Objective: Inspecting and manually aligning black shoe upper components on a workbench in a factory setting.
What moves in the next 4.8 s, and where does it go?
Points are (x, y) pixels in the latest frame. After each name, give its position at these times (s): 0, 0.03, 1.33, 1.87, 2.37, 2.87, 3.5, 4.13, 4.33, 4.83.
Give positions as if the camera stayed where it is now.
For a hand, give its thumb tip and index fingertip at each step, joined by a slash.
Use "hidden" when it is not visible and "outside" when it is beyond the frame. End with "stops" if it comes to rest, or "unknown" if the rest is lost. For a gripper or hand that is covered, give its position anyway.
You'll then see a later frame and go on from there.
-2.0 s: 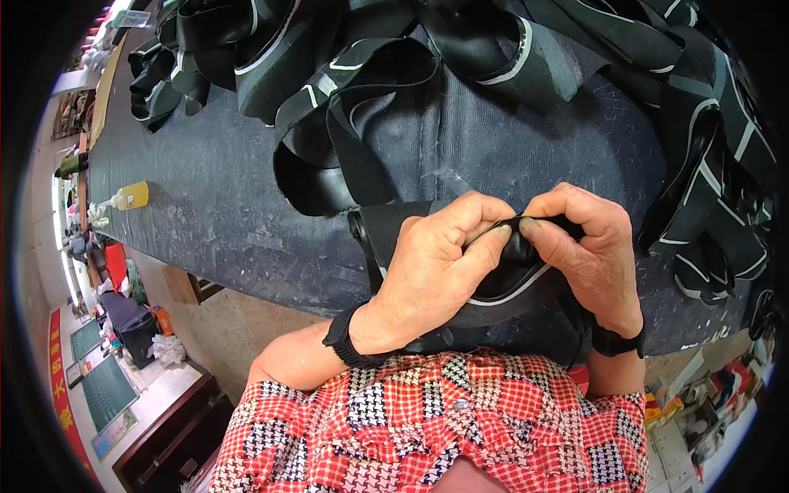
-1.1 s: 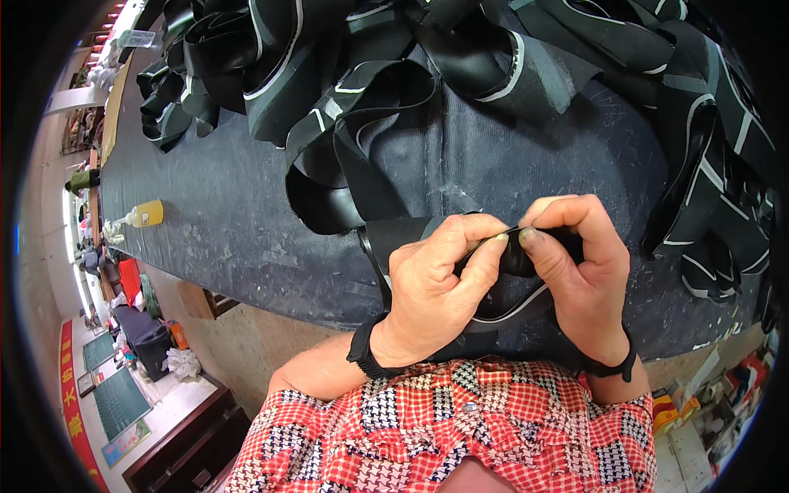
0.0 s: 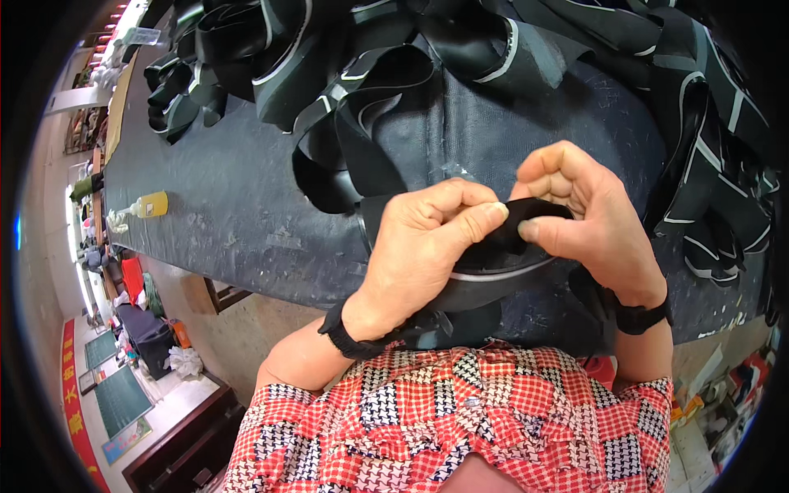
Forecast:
black shoe upper with grey trim: (499, 265) (498, 267) (493, 276) (495, 284) (498, 278) (407, 77) outside stops
black shoe upper with grey trim: hidden hidden hidden hidden hidden hidden hidden hidden (661, 11) (548, 182)
black shoe upper with grey trim: hidden hidden hidden hidden hidden hidden hidden (659, 3) (677, 53) (684, 176)
black shoe upper with grey trim: (376, 222) (376, 222) (376, 222) (376, 222) (376, 222) (376, 222) (376, 222) (420, 210) (429, 224) (416, 231)
left hand: (497, 217)/(498, 214) (496, 218)/(498, 215) (496, 225)/(495, 231) (499, 229)/(494, 237) (494, 229)/(490, 236) (288, 0)/(317, 24) outside (464, 293)/(491, 262) (457, 275)/(475, 256) (491, 309)/(512, 297)
right hand: (527, 221)/(527, 188) (529, 227)/(526, 189) (514, 235)/(504, 207) (519, 227)/(528, 210) (506, 229)/(506, 209) (671, 100)/(667, 75) (670, 97)/(670, 89) unknown

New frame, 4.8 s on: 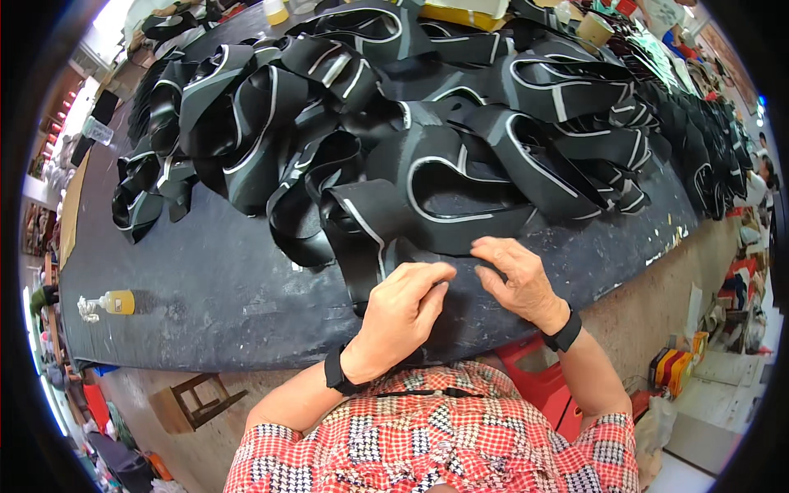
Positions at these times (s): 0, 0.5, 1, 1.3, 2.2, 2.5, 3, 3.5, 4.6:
black shoe upper with grey trim: (450, 195) (460, 194) (493, 187) (520, 203) (525, 252) (527, 252) (539, 252) (532, 254) (516, 245)
black shoe upper with grey trim: (370, 240) (388, 235) stops
left hand: (442, 290)/(452, 270) (513, 241)/(502, 203) (547, 223)/(526, 201) (570, 242)/(554, 212) (519, 204)/(517, 198) (514, 211)/(510, 202) (525, 239)/(529, 221) (522, 226)/(522, 219) (495, 214)/(486, 208)
right hand: (487, 264)/(483, 250) (534, 203)/(541, 163) (562, 199)/(558, 155) (551, 188)/(555, 149) (533, 202)/(522, 194) (529, 205)/(520, 198) (535, 210)/(532, 200) (531, 228)/(536, 204) (512, 203)/(503, 197)

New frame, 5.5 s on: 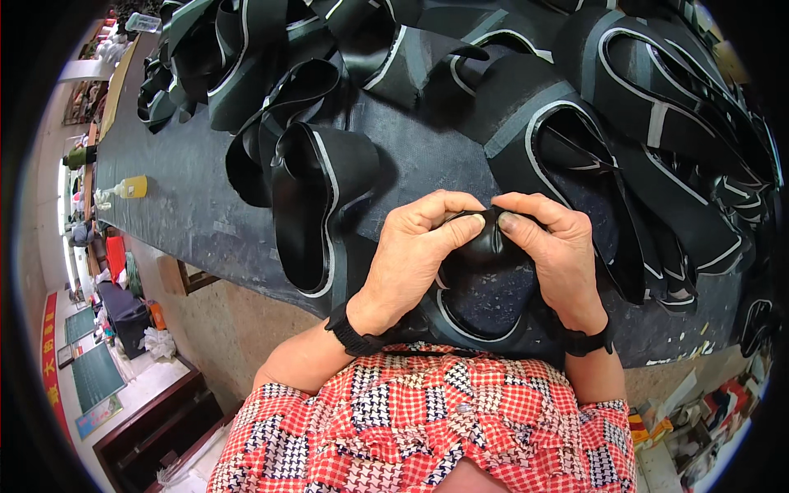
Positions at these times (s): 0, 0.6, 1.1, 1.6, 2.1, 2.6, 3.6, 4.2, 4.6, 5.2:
black shoe upper with grey trim: (483, 277) (488, 275) (492, 284) (495, 293) (495, 290) (492, 288) (492, 293) (490, 294) (487, 302) (476, 300)
left hand: (476, 225)/(482, 213) (485, 222)/(490, 217) (488, 234)/(497, 219) (487, 239)/(494, 226) (488, 236)/(497, 222) (481, 219)/(485, 209) (487, 232)/(486, 221) (488, 232)/(490, 229) (474, 245)/(477, 247) (460, 247)/(461, 254)
right hand: (505, 224)/(498, 207) (514, 219)/(513, 209) (520, 241)/(518, 231) (518, 233)/(513, 224) (516, 229)/(511, 220) (503, 223)/(509, 216) (510, 234)/(525, 229) (509, 231)/(519, 218) (502, 247)/(502, 220) (484, 253)/(483, 226)

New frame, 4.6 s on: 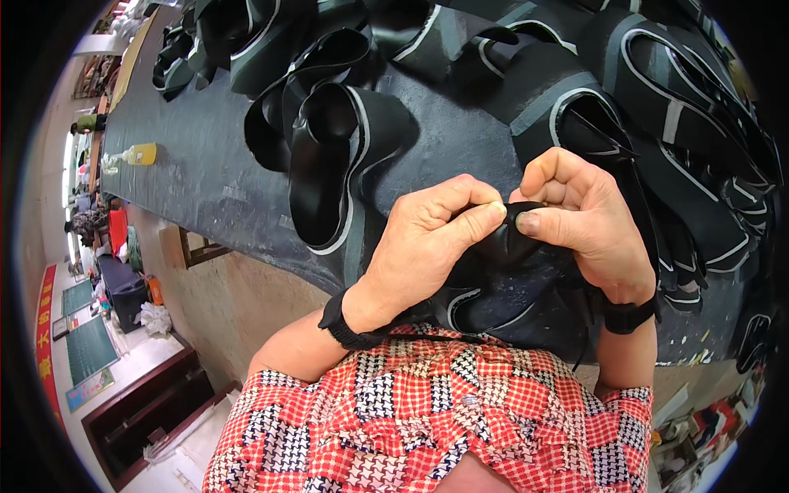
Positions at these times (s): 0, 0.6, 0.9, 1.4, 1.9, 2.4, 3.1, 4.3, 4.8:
black shoe upper with grey trim: (503, 277) (491, 275) (492, 275) (494, 270) (493, 270) (498, 293) (477, 322) outside outside
black shoe upper with grey trim: (582, 129) (582, 129) (582, 129) (582, 129) (582, 129) (582, 129) (582, 129) (582, 129) (577, 145)
left hand: (496, 213)/(498, 218) (480, 217)/(480, 225) (481, 218)/(479, 225) (481, 212)/(481, 224) (482, 211)/(482, 222) (486, 240)/(491, 251) (434, 260)/(477, 278) (176, 51)/(180, 50) unknown
right hand: (524, 217)/(523, 192) (505, 223)/(504, 198) (503, 224)/(504, 201) (502, 218)/(501, 193) (498, 218)/(516, 197) (507, 251)/(500, 217) (503, 280)/(502, 242) (555, 243)/(561, 217) (577, 223)/(596, 200)

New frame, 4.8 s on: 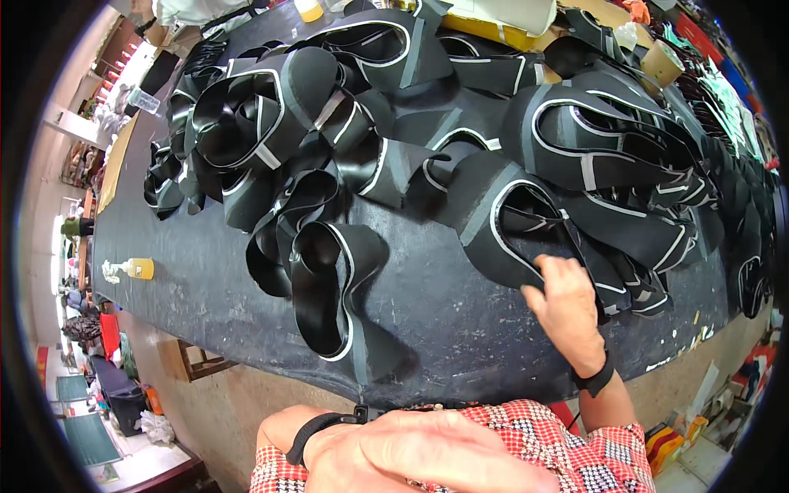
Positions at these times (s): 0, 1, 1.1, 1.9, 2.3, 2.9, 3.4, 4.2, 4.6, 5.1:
black shoe upper with grey trim: (518, 222) (530, 264) (537, 264) (411, 334) (427, 346) (460, 320) (466, 314) (471, 330) (476, 332) (480, 329)
right hand: (531, 287)/(541, 263) (597, 320)/(596, 309) (601, 323)/(601, 309) (474, 304)/(489, 249) (496, 284)/(491, 256) (484, 273)/(479, 267) (486, 272)/(482, 268) (486, 287)/(484, 282) stops

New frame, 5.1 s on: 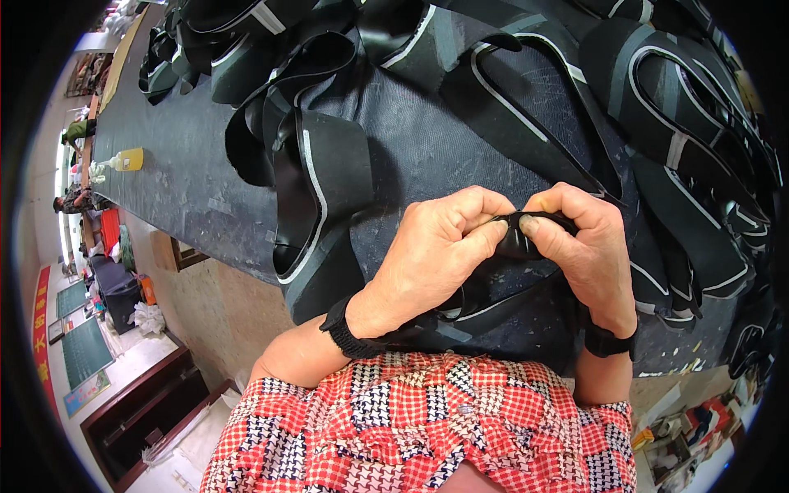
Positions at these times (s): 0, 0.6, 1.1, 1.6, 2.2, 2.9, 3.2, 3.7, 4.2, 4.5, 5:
black shoe upper with grey trim: (505, 283) (500, 283) (506, 281) (506, 283) (513, 311) (507, 310) (510, 303) (513, 300) (514, 297) (509, 295) (508, 294)
left hand: (498, 230)/(504, 219) (492, 222)/(495, 211) (500, 227)/(504, 215) (503, 232)/(508, 221) (508, 264)/(513, 250) (501, 274)/(515, 250) (506, 270)/(508, 245) (521, 250)/(519, 250) (520, 247)/(518, 246) (521, 248)/(519, 249) (515, 235)/(522, 242)
right hand: (527, 226)/(527, 216) (520, 231)/(531, 220) (529, 229)/(536, 226) (532, 232)/(540, 198) (546, 262)/(553, 227) (542, 260)/(560, 237) (543, 258)/(568, 240) (542, 251)/(563, 236) (535, 249)/(553, 231) (540, 252)/(554, 238) (541, 245)/(539, 216)

